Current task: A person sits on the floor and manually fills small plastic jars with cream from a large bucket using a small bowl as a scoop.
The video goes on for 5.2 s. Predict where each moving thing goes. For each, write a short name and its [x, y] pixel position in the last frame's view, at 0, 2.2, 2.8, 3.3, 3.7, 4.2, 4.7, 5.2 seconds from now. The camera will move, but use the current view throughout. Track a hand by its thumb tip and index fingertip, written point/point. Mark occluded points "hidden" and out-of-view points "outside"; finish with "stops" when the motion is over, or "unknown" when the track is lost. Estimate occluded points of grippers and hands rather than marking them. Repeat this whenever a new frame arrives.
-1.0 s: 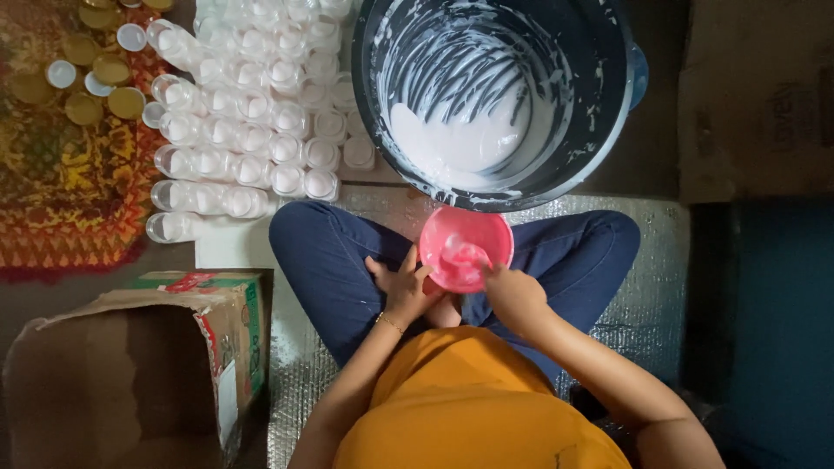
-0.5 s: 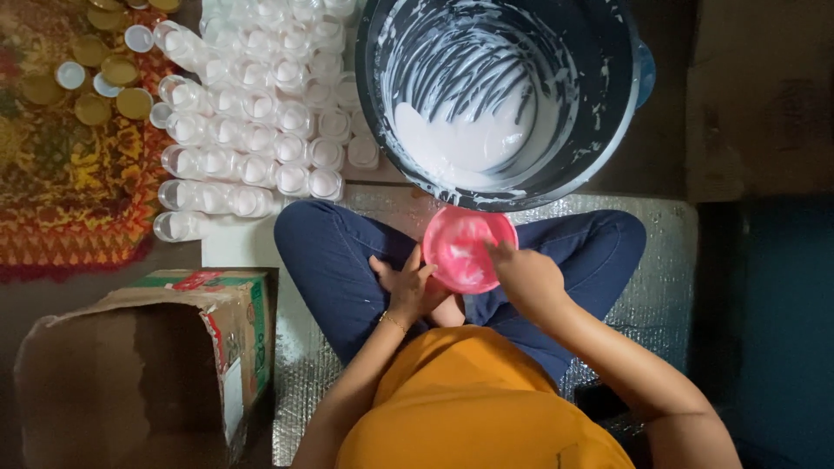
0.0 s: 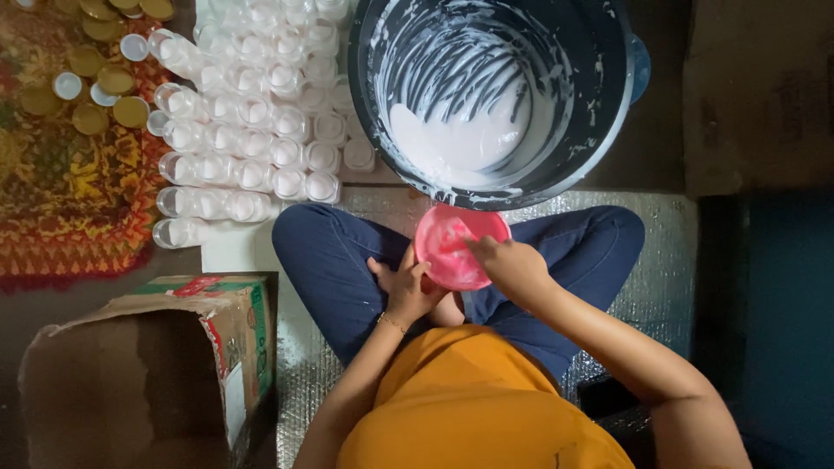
pink plastic spoon: [459, 233] [462, 255] [483, 233] [461, 269] [472, 259] [477, 279] [468, 277] [463, 255]
right hand: [504, 258]/[478, 247] [500, 286]/[491, 261] [510, 284]/[500, 246] [493, 307]/[480, 269] [505, 273]/[489, 261] [521, 298]/[515, 300] [513, 286]/[514, 294] [499, 273]/[500, 278]

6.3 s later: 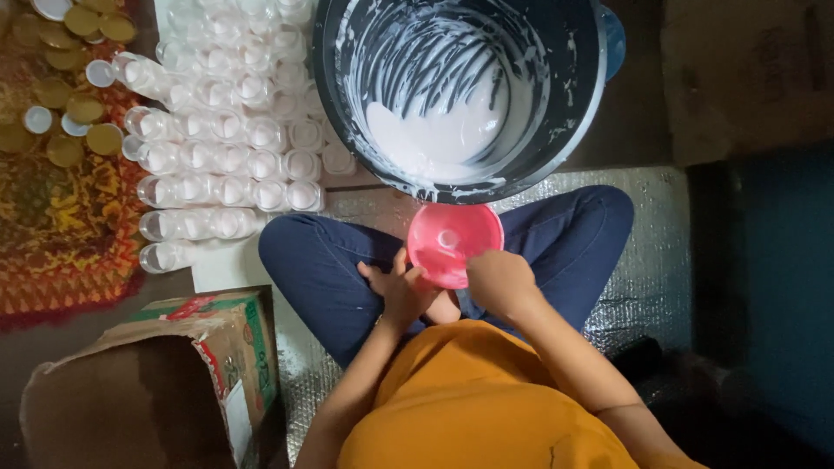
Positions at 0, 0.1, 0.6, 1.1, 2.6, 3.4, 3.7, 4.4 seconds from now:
pink plastic funnel: [455, 244] [454, 243] [456, 242] [454, 230] [451, 244] [448, 235] [449, 226] [449, 233]
pink plastic spoon: [446, 264] [455, 243] [457, 243] [461, 228] [462, 238] [460, 249] [456, 251] [455, 231]
left hand: [446, 280]/[427, 266] [448, 284]/[429, 255] [445, 285]/[427, 268] [437, 276]/[426, 263] [440, 291]/[424, 273] [432, 278]/[421, 261] [430, 267]/[418, 251] [440, 279]/[423, 255]
right hand: [486, 277]/[484, 282] [488, 267]/[488, 271] [493, 256]/[489, 265] [502, 262]/[486, 238] [492, 261]/[479, 251] [497, 255]/[489, 255] [493, 262]/[486, 265] [486, 257]/[471, 241]

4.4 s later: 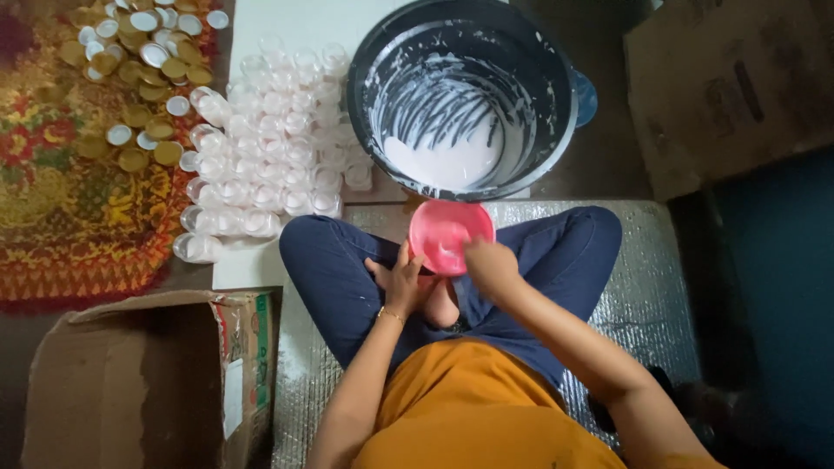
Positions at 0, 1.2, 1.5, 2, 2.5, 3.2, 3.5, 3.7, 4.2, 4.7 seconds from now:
pink plastic spoon: [456, 233] [457, 252] [460, 248] [467, 242] [461, 244] [459, 247] [469, 223] [466, 237] stops
right hand: [484, 255]/[470, 244] [487, 264]/[483, 263] [493, 260]/[492, 256] [500, 260]/[504, 264] [490, 246]/[492, 248] [488, 251]/[493, 253] [499, 256]/[491, 235] [493, 271]/[488, 250] [490, 267]/[486, 246] [488, 266]/[483, 248]

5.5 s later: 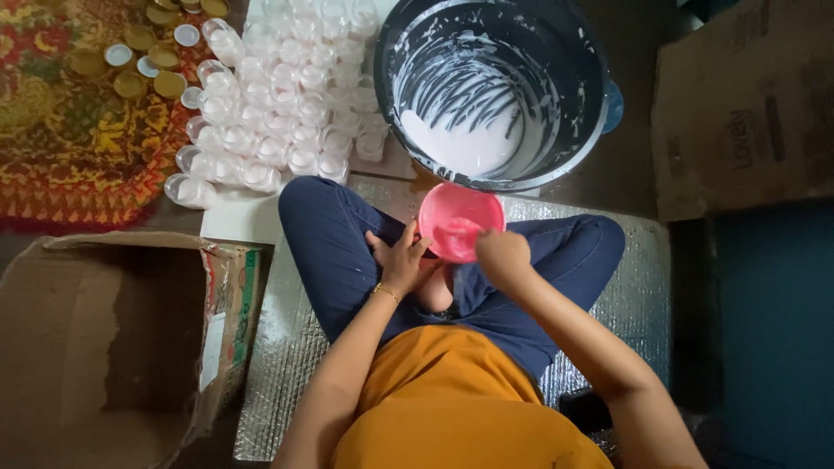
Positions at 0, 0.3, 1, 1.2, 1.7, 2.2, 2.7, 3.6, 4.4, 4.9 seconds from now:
pink plastic spoon: [461, 233] [483, 206] [472, 210] [468, 233] [466, 228] [481, 208] [466, 234] stops
right hand: [496, 249]/[490, 251] [505, 242]/[503, 220] [502, 237]/[496, 232] [498, 244]/[492, 248] [500, 236]/[491, 239] [504, 251]/[500, 234] [496, 254]/[491, 245] [506, 257]/[502, 254] [494, 255]/[497, 261] [492, 253]/[493, 256]

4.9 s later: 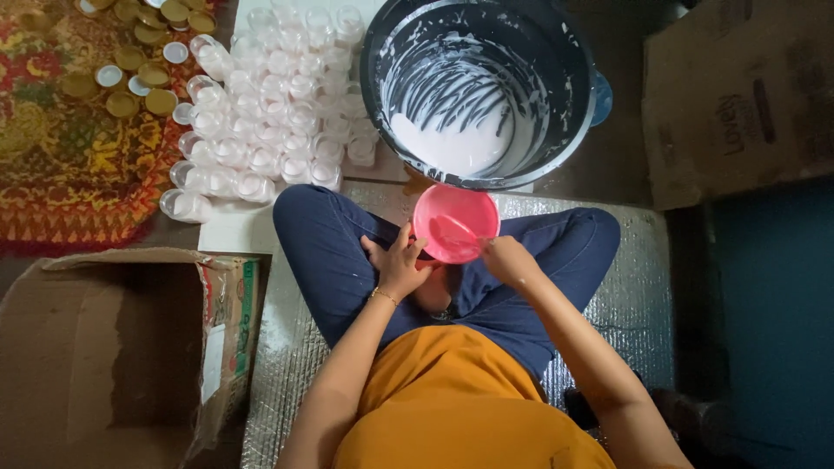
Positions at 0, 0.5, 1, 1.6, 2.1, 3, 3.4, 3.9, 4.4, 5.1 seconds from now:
pink plastic spoon: [460, 234] [474, 242] [459, 235] [473, 230] [490, 237] [485, 228] [457, 232] [452, 240] [455, 242] [455, 231]
right hand: [485, 251]/[486, 254] [507, 240]/[508, 242] [490, 233]/[490, 232] [506, 228]/[507, 234] [518, 220]/[516, 230] [502, 213]/[501, 221] [488, 233]/[487, 240] [474, 229]/[476, 231] [479, 239]/[481, 241] [482, 232]/[482, 235]

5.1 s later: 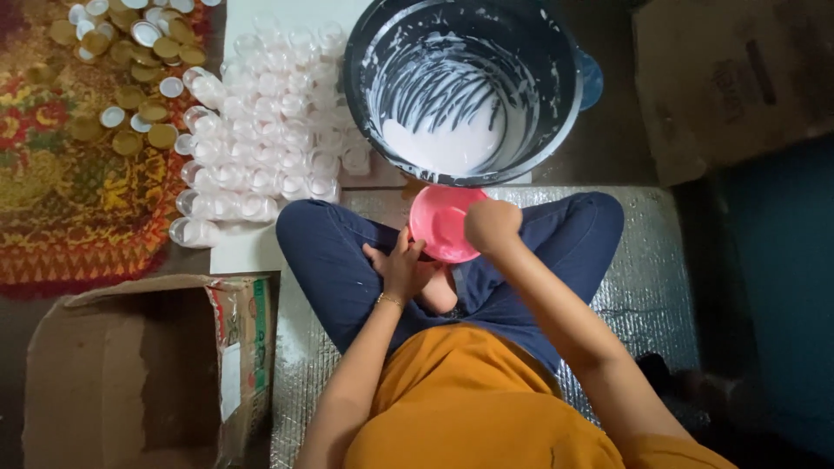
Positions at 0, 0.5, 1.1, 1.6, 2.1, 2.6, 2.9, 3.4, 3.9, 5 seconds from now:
pink plastic spoon: [455, 225] [457, 231] [456, 205] [455, 234] [466, 227] [452, 207] [459, 207] [454, 207] [463, 246] [455, 242]
right hand: [482, 223]/[482, 226] [488, 240]/[482, 238] [486, 236]/[475, 223] [482, 250]/[477, 243] [485, 258]/[479, 246] [491, 236]/[477, 228] [500, 233]/[483, 226] [497, 228]/[476, 220] [495, 256]/[498, 264] [485, 248]/[495, 258]

